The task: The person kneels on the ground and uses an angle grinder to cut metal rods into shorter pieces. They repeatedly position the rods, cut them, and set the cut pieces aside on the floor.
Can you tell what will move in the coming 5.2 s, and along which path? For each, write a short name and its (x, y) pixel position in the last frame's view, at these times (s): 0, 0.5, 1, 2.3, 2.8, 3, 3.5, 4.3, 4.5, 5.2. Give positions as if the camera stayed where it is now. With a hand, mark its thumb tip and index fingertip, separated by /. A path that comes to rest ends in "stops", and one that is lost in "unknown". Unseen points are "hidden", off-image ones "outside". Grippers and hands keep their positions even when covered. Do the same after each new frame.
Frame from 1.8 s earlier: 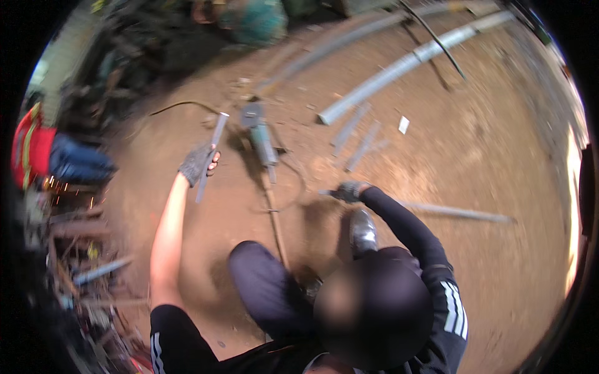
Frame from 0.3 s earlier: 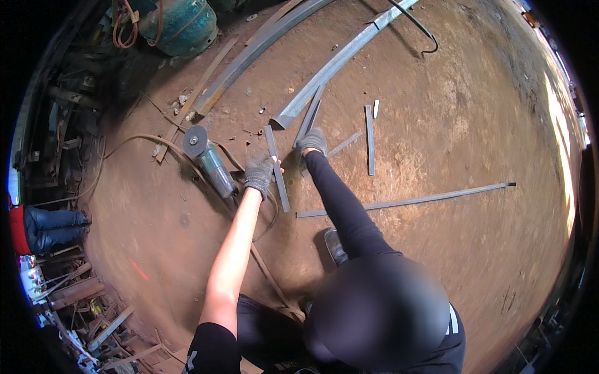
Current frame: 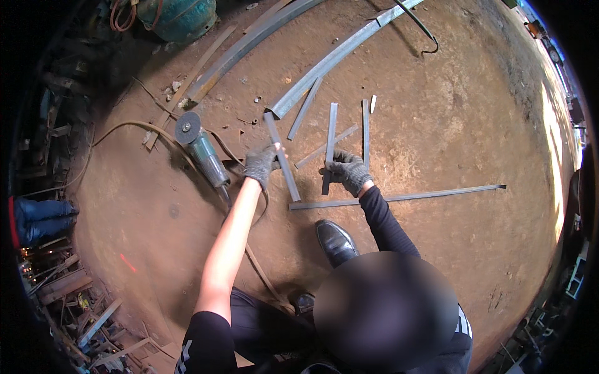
short gray flat metal strip: (282, 157) (345, 161) (347, 156) (283, 160) (318, 182) (308, 175) (286, 163) (260, 157) (262, 158) (271, 159)
short gray flat metal strip: (330, 149) (356, 158) (355, 156) (312, 117) stops
short gray flat metal strip: (366, 134) (366, 134) (366, 134) (366, 134) (366, 134) (366, 134) (366, 134) (336, 125) (316, 122) (316, 122)
thin rusty metal strip: (324, 148) (324, 148) (324, 148) (324, 148) (324, 148) (324, 148) (324, 148) (324, 148) (328, 151) (336, 140)
left hand: (277, 143)/(278, 143) (345, 149)/(347, 149) (347, 145)/(347, 138) (290, 143)/(292, 147) (324, 179)/(324, 178) (311, 169)/(312, 170) (290, 153)/(291, 153) (265, 146)/(267, 142) (263, 148)/(265, 144) (273, 152)/(274, 153)
right hand: (329, 162)/(325, 157) (354, 175)/(353, 164) (353, 175)/(350, 164) (347, 157)/(351, 142) (406, 199)/(407, 194) (403, 209)/(402, 199) (373, 141)/(378, 136) (336, 129)/(339, 123) (332, 135)/(335, 126) (339, 136)/(338, 134)

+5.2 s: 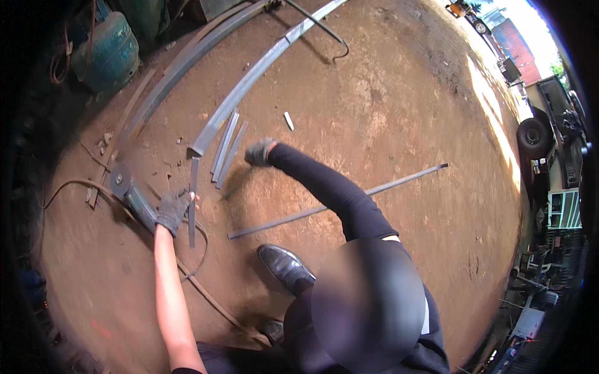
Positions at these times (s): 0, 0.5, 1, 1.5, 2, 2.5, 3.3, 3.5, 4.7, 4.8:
short gray flat metal strip: (193, 201) (191, 205) (213, 205) (232, 207) (273, 208) stops
thin rusty metal strip: (249, 168) (226, 148) stops
long flat metal bar: (346, 200) (332, 204) (337, 212) (336, 173) (329, 174) (327, 176) stops
left hand: (193, 193)/(195, 195) (191, 197)/(192, 194) (215, 196)/(217, 193) (235, 200)/(238, 200) (286, 197)/(286, 195) (273, 216)/(271, 206) (287, 202)/(285, 197) stops
right hand: (253, 163)/(252, 162) (336, 205)/(331, 196) (335, 213)/(331, 210) (340, 155)/(337, 141) (298, 199)/(293, 187) (303, 196)/(299, 188) (300, 198)/(294, 189) stops

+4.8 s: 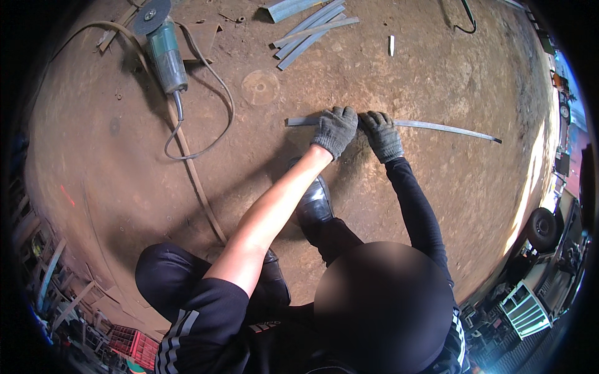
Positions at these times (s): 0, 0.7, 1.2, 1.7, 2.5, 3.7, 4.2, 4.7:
short gray flat metal strip: (329, 121) (324, 120) (323, 124) (329, 118) (335, 120) (332, 122) (333, 119) (319, 74)
long flat metal bar: (400, 122) (406, 122) (420, 123) (417, 122) (418, 126) (419, 127) (424, 128) (440, 137)
white chalk stick: (391, 45) (391, 45) (385, 43) (408, 100) (385, 124) (375, 124) (394, 145) (422, 88)
left hand: (348, 121)/(348, 118) (344, 125)/(346, 120) (340, 126)/(339, 123) (331, 121)/(328, 120) (337, 118)/(335, 117) (339, 120)/(333, 117) (333, 114)/(332, 113) (321, 69)/(317, 69)
right hand: (364, 127)/(361, 114) (401, 58)/(401, 62) (382, 45)/(388, 51) (409, 105)/(408, 104) (382, 130)/(385, 133) (371, 134)/(373, 134) (391, 149)/(387, 151) (403, 130)/(391, 118)

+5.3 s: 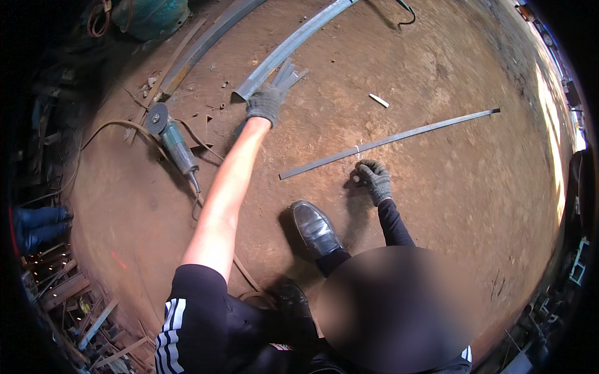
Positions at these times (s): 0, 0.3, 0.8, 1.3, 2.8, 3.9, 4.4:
short gray flat metal strip: (265, 95) (231, 90) (229, 104) stops
teal corded angle grinder: (175, 143) (175, 143) (140, 146) (146, 147) (313, 133) (366, 154) (381, 160)
left hand: (281, 88)/(287, 81) (245, 84)/(240, 83) (179, 132)/(166, 144) (158, 145)/(154, 152) (333, 152)/(324, 142) (367, 203)/(358, 191) (383, 207)/(369, 183)
right hand: (362, 165)/(360, 163) (348, 161)/(345, 159) (354, 164)/(352, 161) (349, 154)/(347, 152) (332, 203)/(330, 189) (357, 164)/(355, 157) (372, 166)/(369, 159)

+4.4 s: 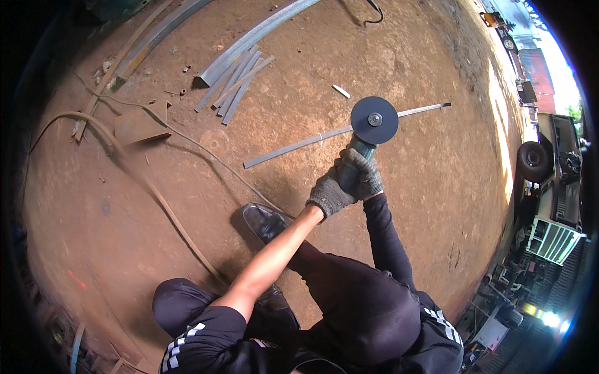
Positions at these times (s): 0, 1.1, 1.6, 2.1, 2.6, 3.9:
left hand: (358, 192)/(343, 172) (268, 186)/(270, 152) stops
right hand: (350, 155)/(346, 149) (346, 165)/(358, 159) (341, 168)/(354, 162) (342, 168)/(354, 161) (341, 168)/(354, 161) (339, 166)/(348, 159)

